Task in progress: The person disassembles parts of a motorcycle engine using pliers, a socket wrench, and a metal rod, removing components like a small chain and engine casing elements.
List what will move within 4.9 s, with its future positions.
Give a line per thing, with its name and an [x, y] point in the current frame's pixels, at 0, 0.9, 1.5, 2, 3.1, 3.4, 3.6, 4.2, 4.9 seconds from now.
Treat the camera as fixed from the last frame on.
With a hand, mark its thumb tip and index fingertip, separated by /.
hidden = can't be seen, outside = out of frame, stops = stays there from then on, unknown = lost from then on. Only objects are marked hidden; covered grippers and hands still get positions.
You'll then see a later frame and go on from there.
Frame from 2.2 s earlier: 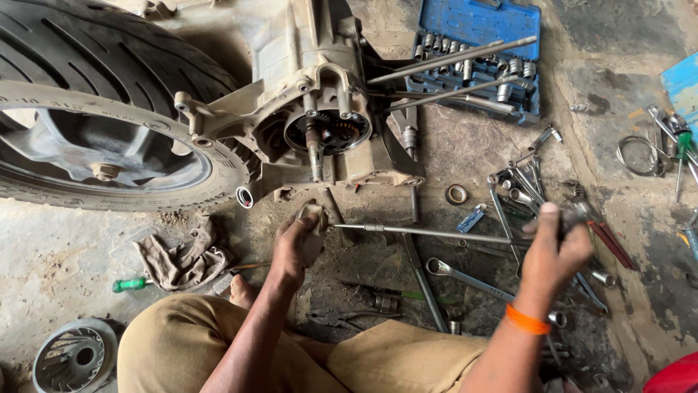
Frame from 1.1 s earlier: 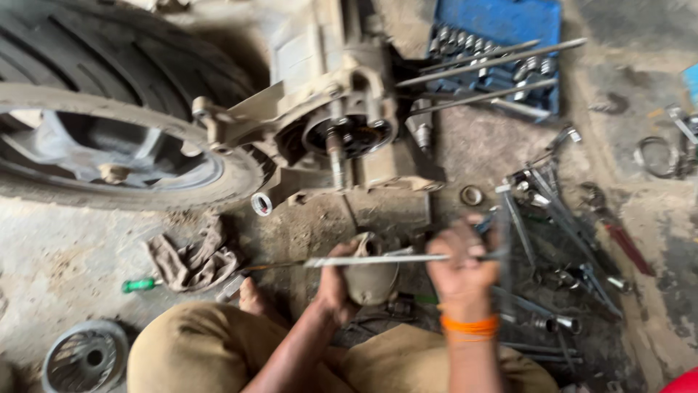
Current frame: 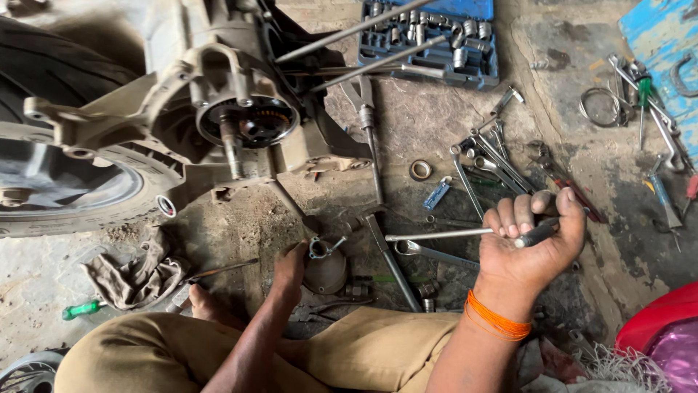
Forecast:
round metal engine cover: [324, 267] [333, 244] [333, 244] [333, 244] [333, 244] [319, 251] [321, 251] [309, 263] [289, 285]
long T-handle socket wrench: [464, 233] [502, 229] [484, 227] [483, 224] [479, 232] [467, 228] [464, 226] [470, 227] [460, 230]
steel rod with thick socket end: [372, 147] [379, 140] [400, 141] stops
left hand: [304, 240]/[312, 243] [390, 161]/[390, 151] [356, 131]/[355, 138] [364, 146]/[362, 153] [277, 225]/[277, 224] [286, 231]/[292, 226] [290, 236]/[295, 234] [286, 265]/[284, 262] [247, 243]/[256, 242]
right hand: [575, 193]/[542, 211] [611, 203]/[578, 222] [581, 190]/[548, 209] [580, 183]/[548, 204] [569, 197]/[540, 216] [545, 186]/[518, 208] [538, 182]/[513, 202] [552, 186]/[525, 207] [533, 184]/[512, 204]

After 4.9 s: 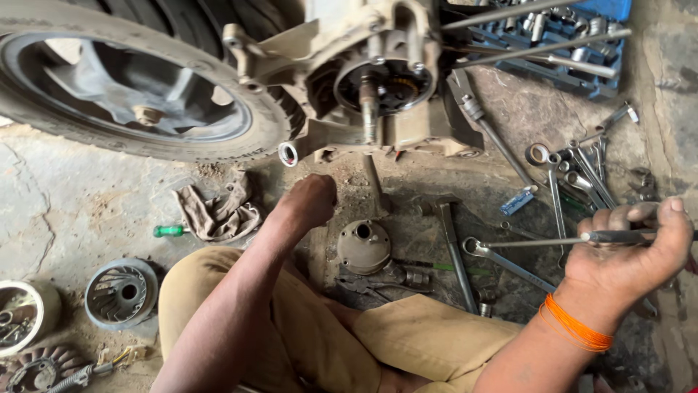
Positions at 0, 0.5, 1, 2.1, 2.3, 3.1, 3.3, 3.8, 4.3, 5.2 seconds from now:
round metal engine cover: [363, 247] [363, 247] [363, 247] [363, 247] [363, 247] [397, 239] [379, 219] [374, 220] [375, 216] [380, 209]
long T-handle socket wrench: [556, 241] [541, 243] [471, 240] [465, 228] stops
small screw: hidden [388, 215] [387, 217] [402, 209] hidden hidden hidden hidden [453, 203] [398, 218]
left hand: [327, 204]/[334, 204] [382, 216]/[394, 211] [382, 219]/[394, 215] [394, 214]/[387, 218] [372, 242]/[371, 234] [397, 215]/[396, 220] [385, 188]/[410, 206] [390, 196]/[414, 219] [392, 191]/[416, 215] [379, 185]/[392, 185]
right hand: [675, 212]/[638, 228] [653, 198]/[616, 216] [464, 223]/[487, 237] [412, 216]/[410, 210] [432, 205]/[431, 215] [472, 206]/[473, 194] [499, 201]/[504, 185] [463, 212]/[468, 196] [461, 203]/[456, 198] [403, 222]/[400, 209]

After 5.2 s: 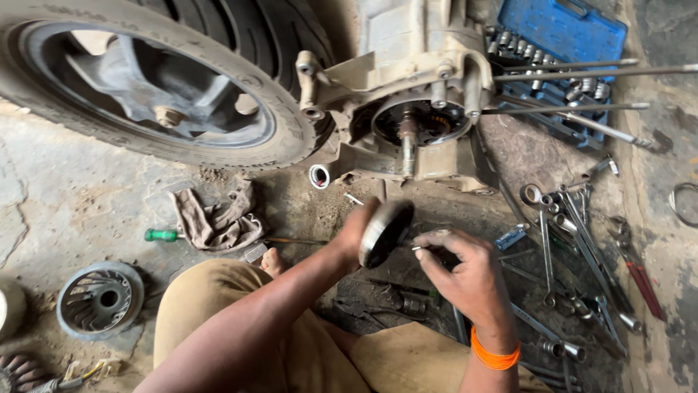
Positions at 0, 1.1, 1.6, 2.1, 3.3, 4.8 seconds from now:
round metal engine cover: [385, 233] [375, 274] [367, 261] [367, 261] [367, 261] [366, 248]
small screw: [417, 248] [417, 233] hidden hidden hidden hidden
left hand: [388, 210]/[399, 211] [413, 242]/[411, 241] [173, 261]/[175, 234] outside [74, 296]/[43, 289] [359, 216]/[372, 229]
right hand: [421, 252]/[420, 239] [423, 237]/[430, 225] [423, 237]/[436, 227] [425, 237]/[432, 224] [406, 245]/[410, 230] [456, 260]/[466, 260]

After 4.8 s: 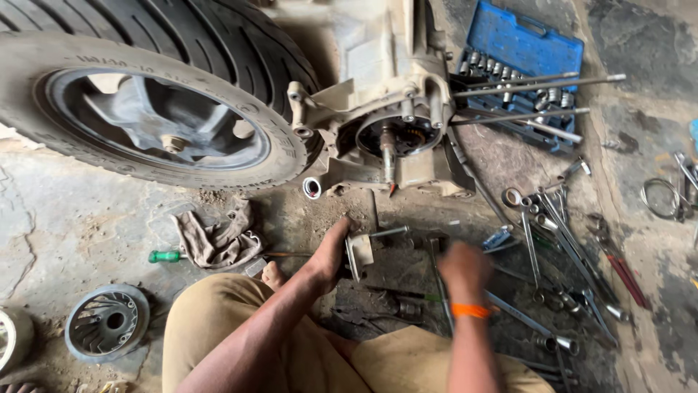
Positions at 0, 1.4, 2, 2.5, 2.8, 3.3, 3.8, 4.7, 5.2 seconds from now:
round metal engine cover: [359, 254] [350, 228] [349, 242] [339, 239] [340, 240] [344, 261] [338, 222] [341, 226] [344, 228]
long T-handle socket wrench: [496, 249] [517, 262] [507, 257] [498, 252] [492, 251] [501, 268] [472, 244] [461, 246] [468, 245]
left hand: [350, 223]/[363, 236] [349, 230]/[343, 190] [354, 253]/[334, 206] [347, 257]/[323, 207] [349, 256]/[327, 203] [339, 238]/[352, 241] [349, 235]/[323, 185] [355, 246]/[333, 191] [357, 255]/[333, 193]
right hand: [444, 260]/[454, 259] [655, 269]/[630, 277] [615, 241]/[615, 237] [632, 247]/[629, 226] [634, 242]/[624, 228] [695, 299]/[629, 301] [595, 249]/[547, 235] [535, 237]/[528, 240] [581, 230]/[558, 229]

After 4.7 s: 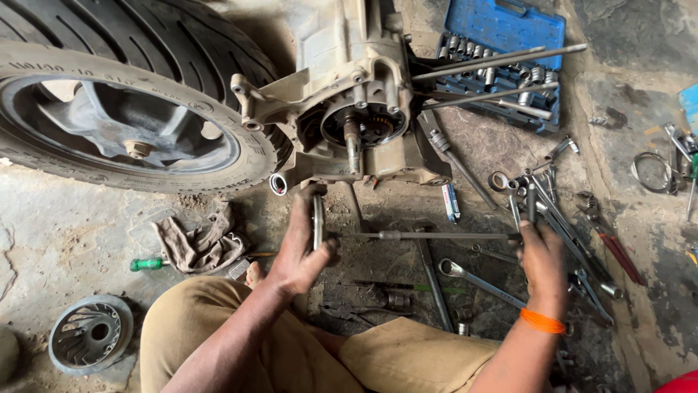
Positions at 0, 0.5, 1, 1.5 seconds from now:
round metal engine cover: [318, 222] [321, 224] [331, 274] [319, 245]
long T-handle socket wrench: [449, 236] [455, 235] [469, 260] [461, 232]
left hand: [329, 242]/[308, 187] [333, 251]/[308, 190] [326, 238]/[351, 249] [305, 218]/[339, 228]
right hand: [523, 223]/[517, 227] [566, 213]/[544, 213] [638, 253]/[594, 262] [588, 226]/[542, 225]

